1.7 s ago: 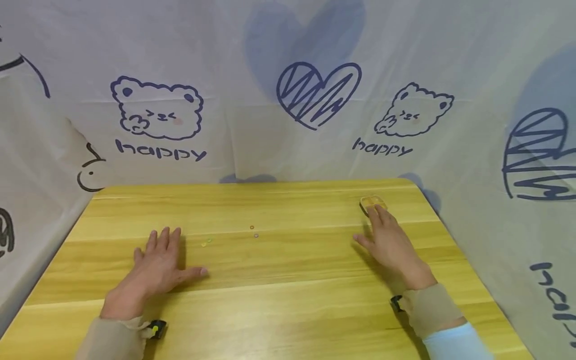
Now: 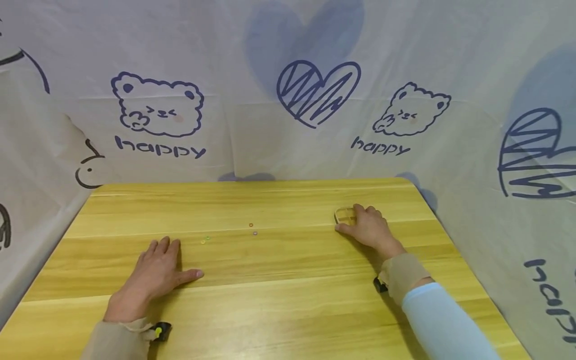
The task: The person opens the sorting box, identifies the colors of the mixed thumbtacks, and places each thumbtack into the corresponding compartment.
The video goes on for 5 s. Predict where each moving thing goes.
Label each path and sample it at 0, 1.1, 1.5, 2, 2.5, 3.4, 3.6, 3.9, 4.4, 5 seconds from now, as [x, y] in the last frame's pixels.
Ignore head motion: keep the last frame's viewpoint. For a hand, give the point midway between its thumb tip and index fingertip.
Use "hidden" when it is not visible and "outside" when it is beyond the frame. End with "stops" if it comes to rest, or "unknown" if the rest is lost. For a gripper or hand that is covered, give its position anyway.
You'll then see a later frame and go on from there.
yellow sorting box with clear hinged lid: [347, 217] [303, 244] [289, 251] [280, 257] [276, 262] stops
left hand: [193, 251] [211, 275] [245, 270] [263, 259] [270, 260] stops
right hand: [342, 214] [301, 241] [289, 249] [284, 253] [278, 257] [277, 263] [277, 264] [277, 264] [279, 265] [275, 259]

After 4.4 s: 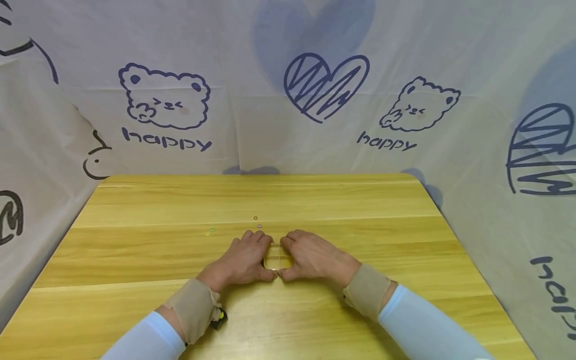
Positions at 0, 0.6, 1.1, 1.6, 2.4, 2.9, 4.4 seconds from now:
left hand: [273, 256] [272, 257] [273, 255] [271, 253] [272, 253] [274, 251] [207, 227]
right hand: [283, 258] [279, 253] [284, 250] [286, 245] [289, 229] [291, 231] [297, 229]

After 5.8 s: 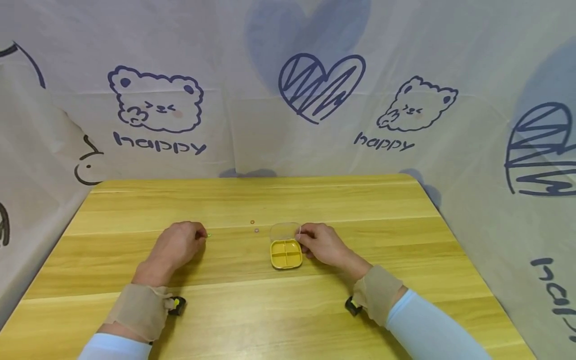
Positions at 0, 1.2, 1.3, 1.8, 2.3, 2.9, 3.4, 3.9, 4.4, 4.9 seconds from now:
yellow thumbtack: hidden hidden hidden hidden hidden [219, 223] [206, 218] [235, 219] [263, 238] hidden
left hand: [206, 235] [200, 240] [200, 241] [220, 228] [225, 225] [221, 224] [209, 219] [234, 220] [270, 237] [277, 241]

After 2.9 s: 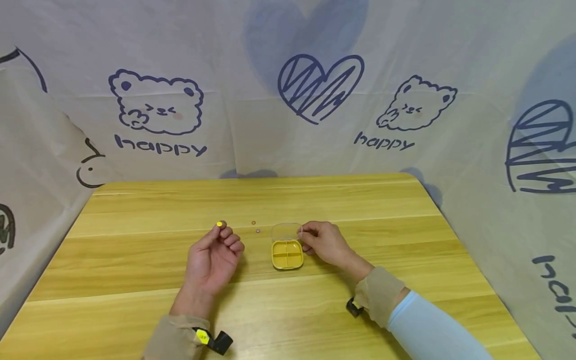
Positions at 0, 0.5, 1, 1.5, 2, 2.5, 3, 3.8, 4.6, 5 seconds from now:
yellow thumbtack: [220, 224] [207, 219] [235, 220] [264, 238] hidden hidden hidden hidden hidden hidden
left hand: [222, 225] [210, 220] [235, 221] [271, 237] [278, 242] [279, 242] [277, 244] [278, 245] [236, 223] [208, 221]

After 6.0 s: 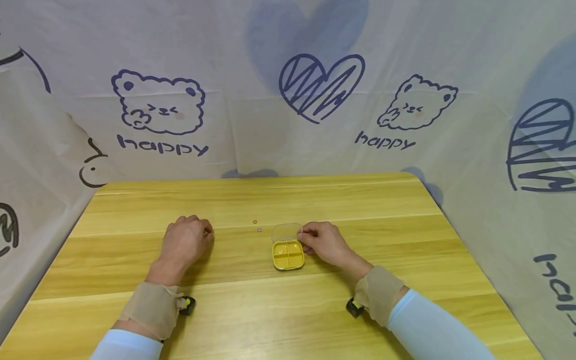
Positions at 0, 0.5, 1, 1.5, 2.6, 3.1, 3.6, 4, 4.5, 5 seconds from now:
left hand: [214, 232] [213, 234] [212, 235] [212, 236] [233, 223] [234, 219] [237, 225] [241, 226] [280, 241] [290, 247]

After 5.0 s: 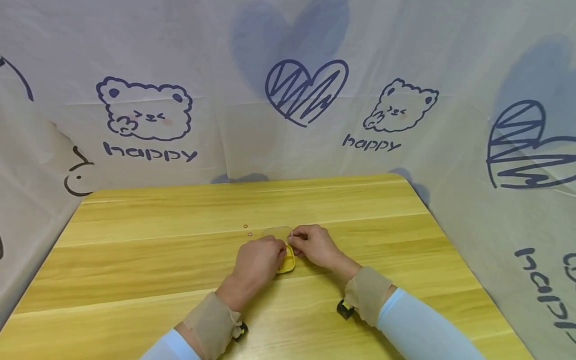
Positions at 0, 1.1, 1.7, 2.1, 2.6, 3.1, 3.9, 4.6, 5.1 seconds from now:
red thumbtack: [246, 226] [246, 226] [246, 226] [246, 226] hidden hidden hidden hidden [224, 225]
left hand: [280, 249] [279, 248] [240, 222] [237, 222] [244, 221] [247, 225] [240, 224] [231, 227] [225, 223]

